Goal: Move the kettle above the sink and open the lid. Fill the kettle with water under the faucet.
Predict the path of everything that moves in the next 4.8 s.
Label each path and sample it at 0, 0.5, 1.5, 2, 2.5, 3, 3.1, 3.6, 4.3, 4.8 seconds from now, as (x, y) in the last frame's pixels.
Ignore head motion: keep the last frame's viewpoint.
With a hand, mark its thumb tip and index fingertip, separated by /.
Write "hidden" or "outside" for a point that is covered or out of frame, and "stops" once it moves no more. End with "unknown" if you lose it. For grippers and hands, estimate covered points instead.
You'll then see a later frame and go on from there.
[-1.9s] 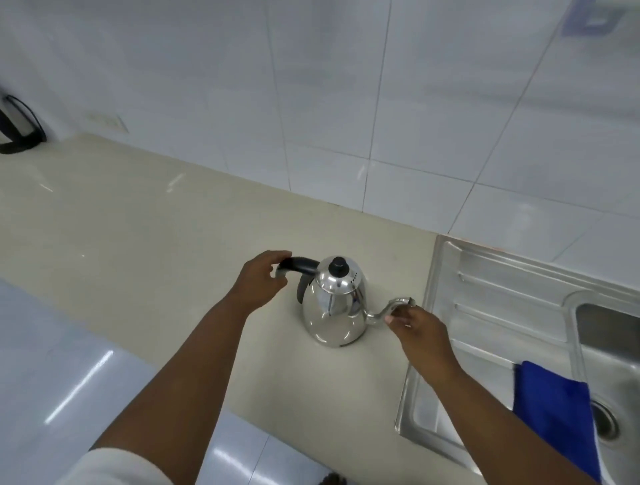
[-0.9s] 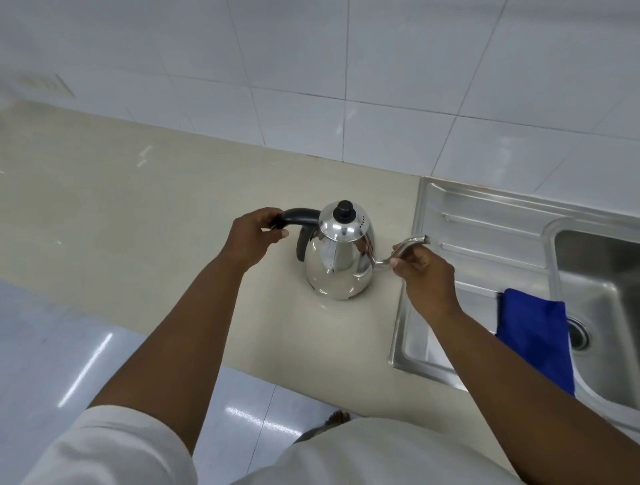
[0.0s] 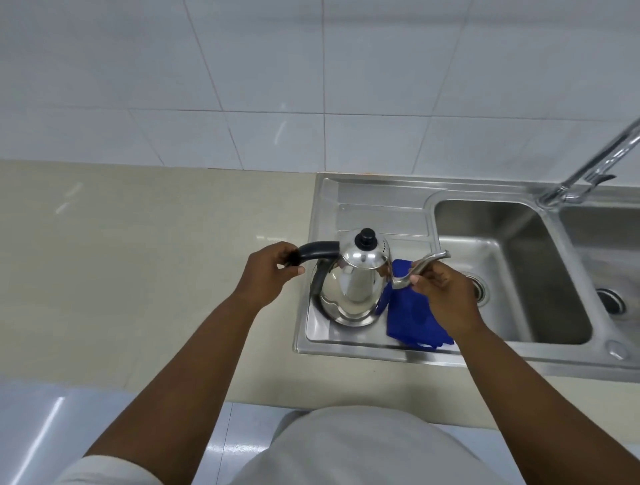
steel gooseneck kettle: (355, 285) (367, 291) (369, 292) (369, 293) (366, 290) (368, 287) (369, 287) (369, 287) (365, 288) (372, 281)
steel kettle lid with black knob: (365, 247) (371, 259) (378, 257) (374, 252) (342, 244) (247, 298) (246, 301) (244, 305) (237, 307) (237, 307)
left hand: (302, 272)/(300, 258) (311, 282)/(308, 267) (382, 253)/(380, 231) (368, 240)/(369, 228) (337, 235)/(338, 219) (243, 301)/(240, 284) (242, 305)/(239, 289) (238, 313)/(236, 292) (313, 279)/(316, 256) (316, 271)/(321, 251)
right hand: (410, 279)/(410, 272) (420, 287)/(419, 282) (421, 287)/(419, 283) (421, 286)/(420, 284) (422, 286)/(421, 283) (423, 286)/(421, 284) (423, 286)/(422, 284) (422, 286)/(421, 282) (421, 288)/(419, 282) (425, 284)/(424, 275)

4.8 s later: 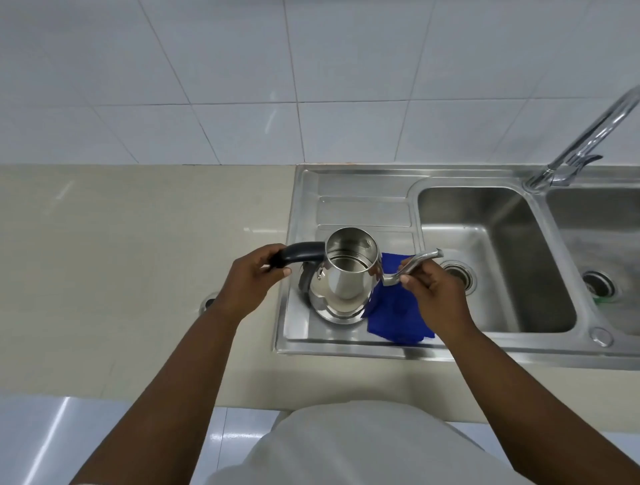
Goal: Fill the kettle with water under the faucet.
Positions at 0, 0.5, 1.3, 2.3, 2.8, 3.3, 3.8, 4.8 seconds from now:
steel gooseneck kettle: (346, 279) (447, 254) (533, 218) (535, 202) (537, 199) (534, 200) (529, 198) (523, 202)
chrome faucet lever: (584, 164) (584, 164) (584, 164) (587, 165) (586, 169) (588, 170) (587, 170) (597, 167)
left hand: (288, 272)/(291, 251) (385, 246)/(386, 225) (484, 208)/(490, 193) (486, 199)/(495, 181) (487, 197)/(497, 178) (485, 195)/(488, 180) (482, 193)/(485, 180) (481, 196)/(481, 182)
right hand: (402, 279)/(401, 271) (506, 252)/(506, 245) (577, 221)/(583, 209) (609, 181)/(594, 158) (613, 181)/(593, 166) (614, 184)/(594, 168) (611, 185)/(593, 169) (570, 201)/(569, 192)

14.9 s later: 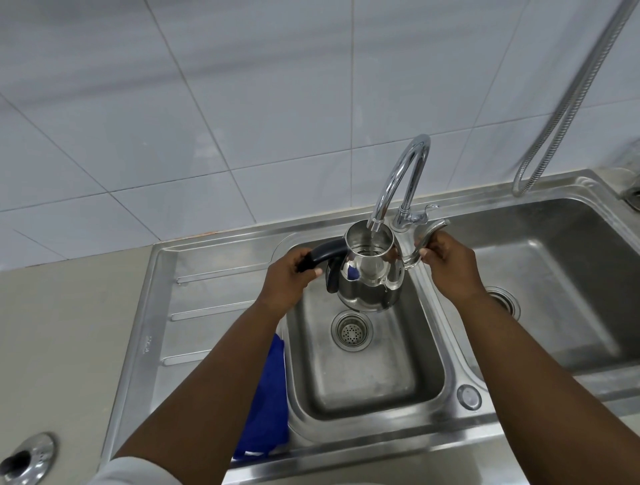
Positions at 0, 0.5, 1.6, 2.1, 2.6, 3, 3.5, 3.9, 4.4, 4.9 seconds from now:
right hand: (422, 255)/(418, 247) (424, 255)/(420, 247) (423, 257)/(420, 249) (425, 256)/(421, 248) (442, 257)/(433, 237) (447, 247)/(437, 207) (448, 248)/(436, 204) (451, 231)/(437, 194) (419, 264)/(414, 243) (416, 264)/(411, 251)

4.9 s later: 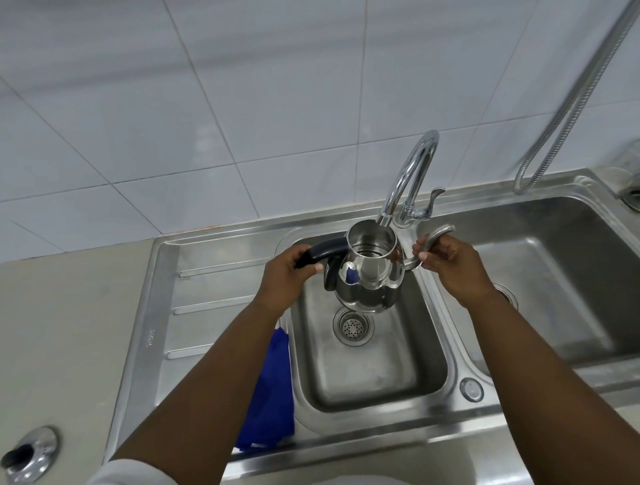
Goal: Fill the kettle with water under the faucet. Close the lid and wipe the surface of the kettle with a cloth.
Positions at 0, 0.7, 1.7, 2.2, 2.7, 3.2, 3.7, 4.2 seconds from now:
steel gooseneck kettle: (369, 268) (308, 314) (141, 404) (143, 411) (148, 408) (161, 398) (164, 396) (166, 394)
steel kettle lid with black knob: (30, 455) (30, 455) (30, 455) (30, 455) (30, 455) (30, 455) (41, 451) (25, 393)
left hand: (321, 267)/(320, 251) (247, 313)/(244, 296) (74, 407)/(70, 388) (79, 413)/(64, 400) (81, 413)/(73, 398) (64, 428)/(58, 386) (17, 477)/(16, 453) outside
right hand: (422, 259)/(417, 247) (370, 299)/(364, 286) (214, 376)/(199, 369) (218, 385)/(203, 379) (218, 383)/(211, 373) (215, 387)/(210, 368) (216, 392)/(214, 375) (220, 383)/(222, 374)

